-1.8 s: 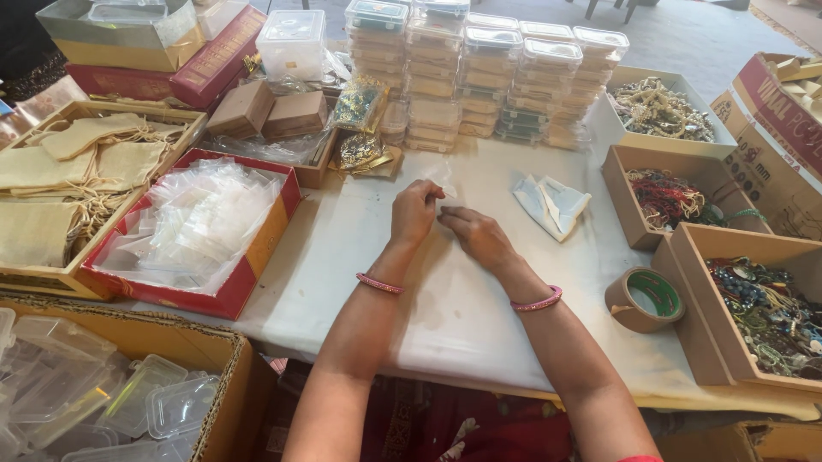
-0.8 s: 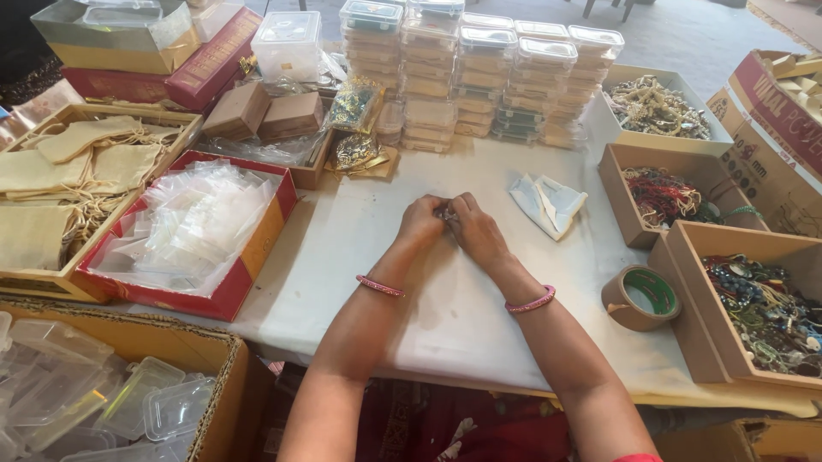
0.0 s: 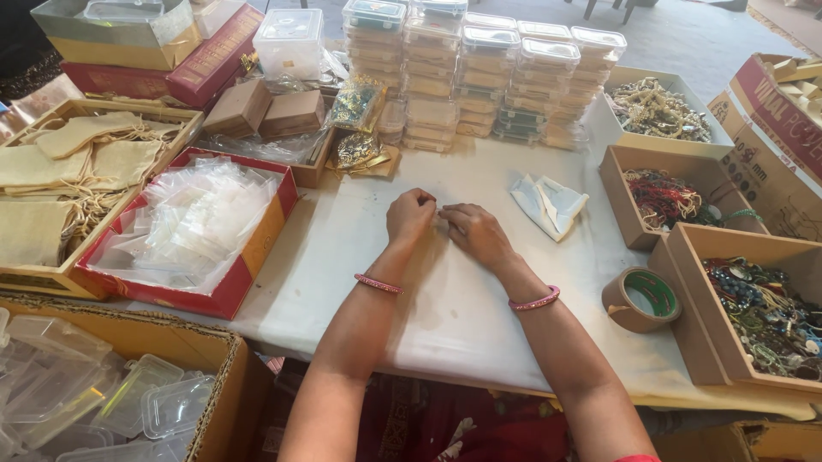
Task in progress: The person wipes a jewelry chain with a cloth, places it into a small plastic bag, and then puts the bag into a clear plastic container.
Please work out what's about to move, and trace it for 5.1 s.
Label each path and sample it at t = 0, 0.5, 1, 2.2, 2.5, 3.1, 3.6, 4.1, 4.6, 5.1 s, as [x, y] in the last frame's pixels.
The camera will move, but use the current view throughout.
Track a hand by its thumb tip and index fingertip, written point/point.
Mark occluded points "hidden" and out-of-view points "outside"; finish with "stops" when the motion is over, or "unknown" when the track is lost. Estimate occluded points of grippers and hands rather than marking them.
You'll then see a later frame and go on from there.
small clear plastic bag: [438, 214] [442, 215] hidden [462, 199] [463, 199] [464, 205] [465, 194] [479, 179] [451, 212] [439, 208]
thin jewelry chain: [446, 216] [444, 218] hidden hidden hidden hidden [471, 219] [462, 222] [453, 224] [455, 226]
white and pale blue cloth: [550, 205] [550, 205] [550, 205] [550, 205] [550, 205] [550, 205] [550, 205] [550, 205] [538, 198] [465, 198]
left hand: [432, 202]/[433, 202] [436, 210]/[432, 202] [440, 197]/[439, 181] [448, 177]/[457, 190] [452, 180]/[458, 197] [471, 214]/[472, 207] [463, 201]/[458, 186] [423, 173]/[437, 182] [446, 204]/[418, 185] [438, 223]/[412, 178]
right hand: [452, 226]/[442, 213] [450, 222]/[443, 213] [445, 220]/[442, 211] [474, 201]/[475, 195] [472, 201]/[473, 197] [475, 189]/[480, 173] [472, 208]/[476, 204] [490, 197]/[499, 191] [531, 215]/[531, 204] [474, 217]/[458, 202]

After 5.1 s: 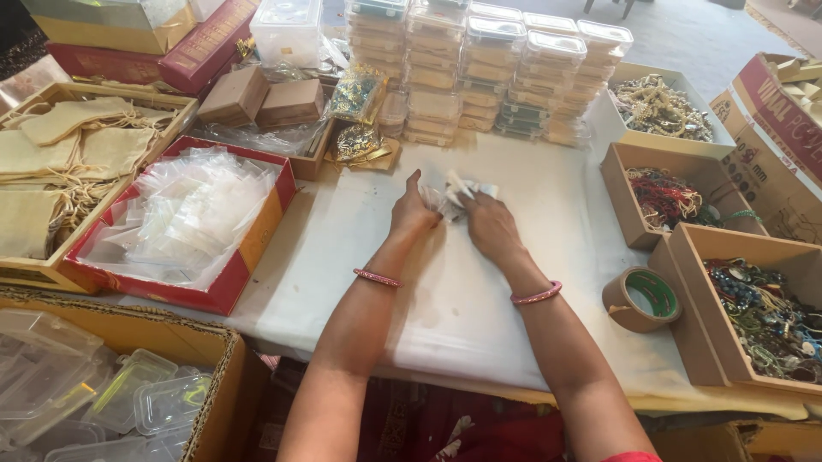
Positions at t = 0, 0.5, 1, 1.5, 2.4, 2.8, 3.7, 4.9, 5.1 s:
small clear plastic bag: [439, 201] [441, 204] [457, 218] [457, 218] [459, 205] [456, 209] [445, 231] stops
white and pale blue cloth: [469, 193] [463, 190] [473, 183] [538, 184] [555, 205] stops
beige drawstring pouch: hidden hidden hidden hidden hidden hidden outside [47, 213] [59, 206]
left hand: [438, 217]/[412, 171] [436, 217]/[415, 171] [419, 208]/[437, 193] [423, 203]/[431, 191] [457, 208]/[448, 179] [444, 193]/[438, 177] [45, 242]/[10, 221] [107, 162]/[86, 159] [120, 139]/[109, 149]
right hand: [475, 212]/[459, 196] [471, 212]/[455, 193] [481, 207]/[466, 184] [515, 200]/[518, 175] [467, 204]/[467, 193] [467, 212]/[471, 201] [437, 241]/[443, 226] stops

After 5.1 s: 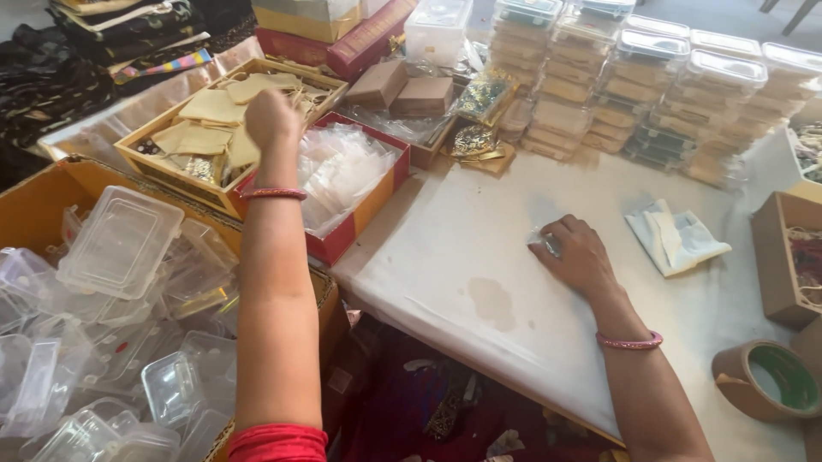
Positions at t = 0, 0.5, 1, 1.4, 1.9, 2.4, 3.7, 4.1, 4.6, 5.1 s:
small clear plastic bag: [545, 240] [582, 237] [617, 234] [585, 223] hidden hidden hidden hidden hidden hidden
beige drawstring pouch: [247, 144] [556, 225] [547, 157] [537, 198] [536, 199] [539, 201] [568, 216] [572, 208] [588, 208] [566, 231]
left hand: [297, 101]/[288, 108] [551, 219]/[554, 212] [546, 191]/[558, 178] [546, 227]/[566, 222] [552, 237]/[570, 219] [550, 238]/[569, 222] [553, 217]/[551, 209] [556, 193]/[553, 190] [554, 187]/[555, 185] [521, 175]/[535, 191]
right hand: [534, 247]/[545, 235] [565, 250]/[564, 233] [629, 226]/[628, 221] [595, 223]/[605, 206] [560, 243]/[560, 229] [553, 246]/[554, 238] [565, 232]/[578, 221] [587, 217]/[599, 208] [619, 208]/[628, 203] [604, 208]/[617, 196]

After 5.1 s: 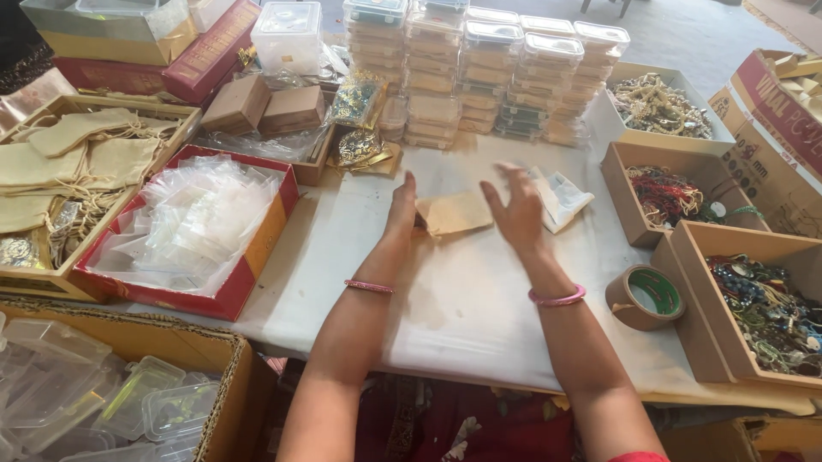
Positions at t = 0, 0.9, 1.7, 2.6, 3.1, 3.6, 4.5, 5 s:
white and pale blue cloth: [561, 200] [477, 194] [548, 175] [539, 188] stops
beige drawstring pouch: [456, 213] [447, 220] [457, 221] [463, 236] [447, 211] stops
left hand: [403, 171]/[420, 182] [439, 224]/[416, 185] [442, 205]/[430, 200] [449, 226]/[442, 210] [428, 221]/[421, 215] [432, 219]/[442, 209] [441, 225]/[435, 220] [440, 230]/[443, 229]
right hand: [481, 186]/[488, 173] [479, 218]/[472, 201] [514, 205]/[516, 179] [483, 209]/[500, 196] [472, 243]/[484, 230] [465, 226]/[459, 223] stops

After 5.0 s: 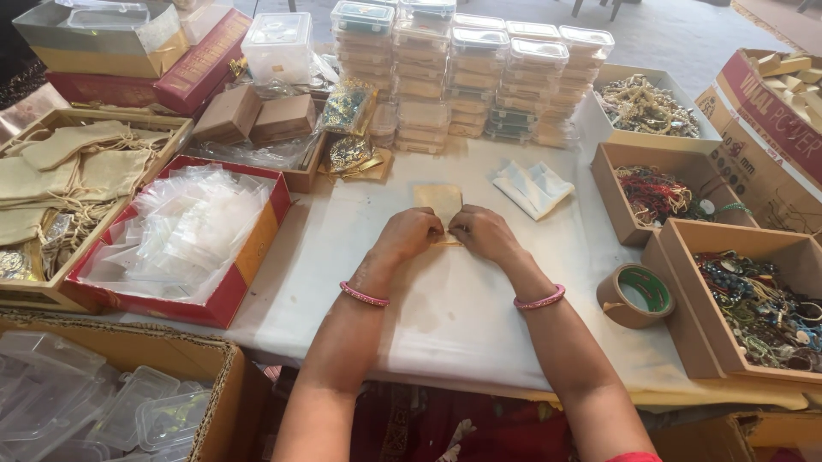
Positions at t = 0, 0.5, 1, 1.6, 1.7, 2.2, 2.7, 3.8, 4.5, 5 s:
beige drawstring pouch: [439, 210] [437, 202] [447, 230] [448, 236] [449, 236] [451, 236] [444, 212] stops
left hand: [436, 234]/[439, 232] [435, 236]/[434, 235] [434, 219]/[442, 207] [433, 229]/[433, 217] [435, 228]/[437, 214] [449, 231]/[440, 222] [441, 204]/[430, 203] [436, 195]/[429, 205] stops
right hand: [455, 230]/[454, 227] [451, 244]/[443, 228] [463, 223]/[450, 212] [459, 229]/[461, 218] [459, 231]/[462, 222] [457, 223]/[461, 217] [461, 210]/[461, 200] [442, 226]/[437, 215] [449, 218]/[463, 194] [457, 201]/[449, 201]

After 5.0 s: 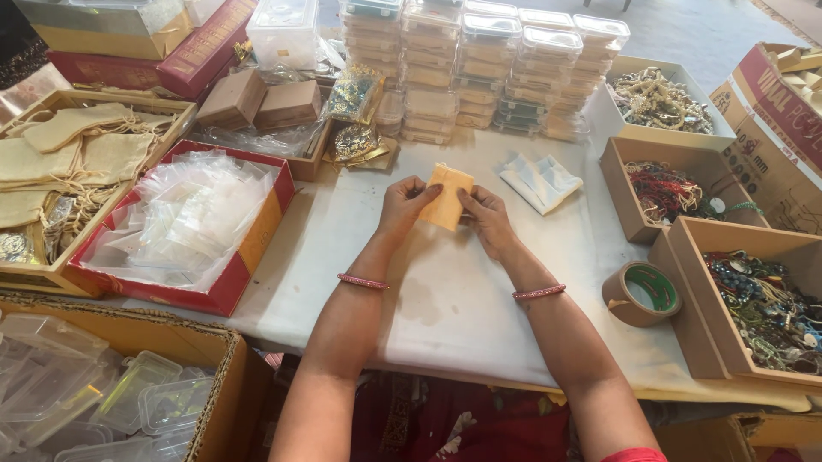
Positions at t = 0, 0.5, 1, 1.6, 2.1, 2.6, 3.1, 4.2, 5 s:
beige drawstring pouch: [446, 198] [450, 203] [451, 205] [452, 191] [448, 206] [436, 214] [438, 208] [441, 207] [439, 200]
clear plastic container: hidden hidden hidden hidden hidden outside hidden [267, 231] [438, 208]
left hand: [440, 188]/[430, 200] [443, 194]/[434, 201] [444, 195]/[438, 196] [444, 197]/[440, 192] [441, 201]/[438, 196] [363, 195]/[360, 194] outside [221, 191]/[247, 157] [451, 223]/[427, 174]
right hand: [461, 191]/[454, 191] [469, 187]/[451, 191] [475, 181]/[455, 189] [453, 205]/[478, 161] [448, 208]/[452, 188] [455, 213]/[443, 204] [458, 211]/[445, 199] [458, 212]/[448, 198] [460, 208]/[453, 191]

